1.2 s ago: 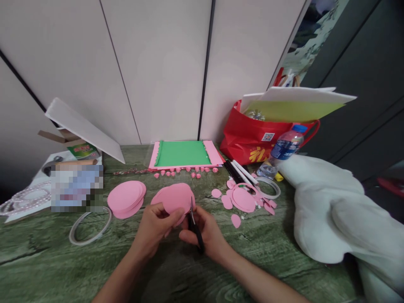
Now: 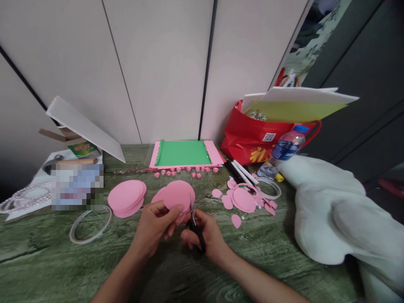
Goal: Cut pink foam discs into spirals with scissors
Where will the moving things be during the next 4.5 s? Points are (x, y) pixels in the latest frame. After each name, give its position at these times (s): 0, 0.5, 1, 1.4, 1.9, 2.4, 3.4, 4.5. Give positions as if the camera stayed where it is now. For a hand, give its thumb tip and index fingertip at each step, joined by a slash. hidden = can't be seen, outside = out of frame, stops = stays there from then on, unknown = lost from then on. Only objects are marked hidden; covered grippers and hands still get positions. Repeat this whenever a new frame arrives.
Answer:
right hand: (179, 234)/(184, 224) (181, 234)/(186, 219) (180, 233)/(187, 221) (179, 234)/(184, 225) (180, 233)/(187, 217) (180, 234)/(187, 219) (180, 236)/(187, 215) (181, 232)/(187, 220)

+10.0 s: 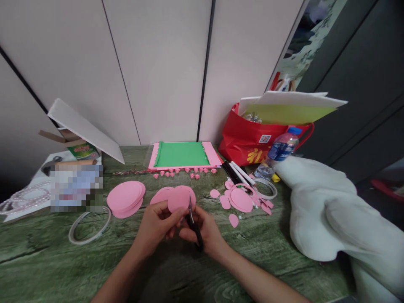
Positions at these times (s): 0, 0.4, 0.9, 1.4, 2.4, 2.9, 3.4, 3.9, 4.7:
left hand: (186, 210)/(179, 222) (182, 208)/(173, 220) (179, 203)/(175, 212) (185, 210)/(178, 222) (176, 201)/(172, 213) (184, 210)/(175, 226) (183, 209)/(176, 226) (179, 205)/(174, 221) (185, 210)/(178, 227)

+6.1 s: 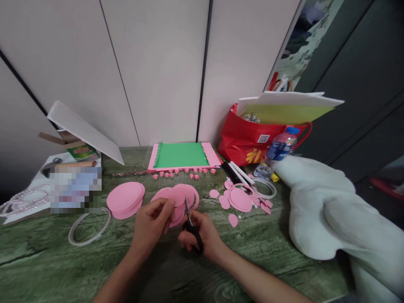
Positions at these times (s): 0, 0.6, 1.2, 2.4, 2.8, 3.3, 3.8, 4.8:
black-handled scissors: (191, 226) (190, 227) (189, 228) (189, 227) (190, 226) (191, 227) (191, 226) (207, 208)
pink foam disc: (183, 199) (186, 200) (186, 201) (186, 202) (185, 202) (186, 201) (185, 203) (192, 218)
left hand: (176, 202)/(174, 218) (180, 205)/(174, 223) (176, 203)/(172, 222) (178, 205)/(174, 221) (182, 209)/(172, 227) (180, 207)/(175, 221) (179, 207)/(176, 219) (179, 216)/(174, 224)
right hand: (175, 238)/(182, 226) (175, 241)/(182, 226) (173, 244)/(180, 227) (174, 244)/(180, 228) (175, 245)/(179, 217) (175, 245)/(182, 223) (175, 244)/(182, 224) (196, 203)/(201, 197)

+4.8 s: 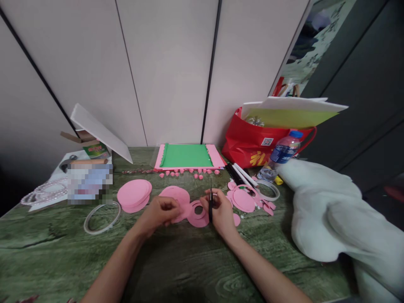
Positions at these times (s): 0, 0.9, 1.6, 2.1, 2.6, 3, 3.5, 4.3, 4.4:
black-handled scissors: (210, 205) (208, 201) (208, 199) (211, 200) (197, 202) (195, 201) (209, 201) (195, 200) (196, 200)
pink foam disc: (196, 213) (192, 217) (188, 198) (188, 196) (188, 195) (191, 195) (191, 194) (188, 197) (187, 197)
pink foam disc: (134, 193) (134, 193) (134, 193) (134, 193) (134, 190) (134, 191) (132, 191) (154, 177) (162, 182)
small pink foam piece: (181, 215) (196, 245) hidden hidden hidden hidden hidden hidden hidden
left hand: (184, 210)/(180, 218) (195, 248)/(190, 249) (189, 210)/(187, 217) (188, 207)/(187, 215) (144, 194)/(142, 189) (140, 191)/(143, 197) (137, 188)/(138, 195) (147, 185)/(146, 187) (156, 186)/(154, 190)
right hand: (200, 200)/(205, 195) (198, 203)/(203, 197) (194, 200)/(202, 192) (199, 197)/(203, 194) (198, 205)/(194, 199) (203, 210)/(191, 204) (202, 196)/(200, 192) (202, 208)/(192, 201) (202, 207)/(193, 201)

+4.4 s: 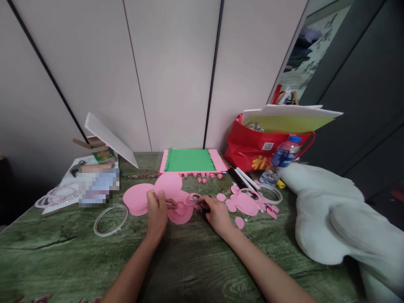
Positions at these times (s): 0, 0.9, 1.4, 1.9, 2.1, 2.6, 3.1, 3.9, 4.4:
black-handled scissors: (201, 204) (213, 207) (211, 207) (211, 203) (213, 205) (205, 211) (200, 217) (198, 216) (200, 221)
pink foam disc: (193, 200) (194, 214) (190, 203) (185, 211) (185, 211) (185, 211) hidden hidden hidden
pink foam disc: (168, 185) (161, 189) (160, 188) (185, 190) (196, 202) (178, 189) (183, 191) (182, 188) (182, 194)
left hand: (163, 190)/(161, 193) (157, 193)/(155, 196) (157, 194)/(156, 197) (183, 195)/(178, 197) (200, 209)/(198, 214) (185, 196)/(188, 211) (188, 199)/(190, 217) (190, 196)/(191, 214) (191, 204)/(193, 213)
right hand: (207, 210)/(198, 204) (202, 207)/(205, 201) (199, 206)/(204, 196) (199, 207)/(202, 197) (200, 207)/(204, 200) (194, 220)/(197, 207) (187, 228)/(193, 217) (188, 229)/(191, 213) (189, 229)/(192, 217)

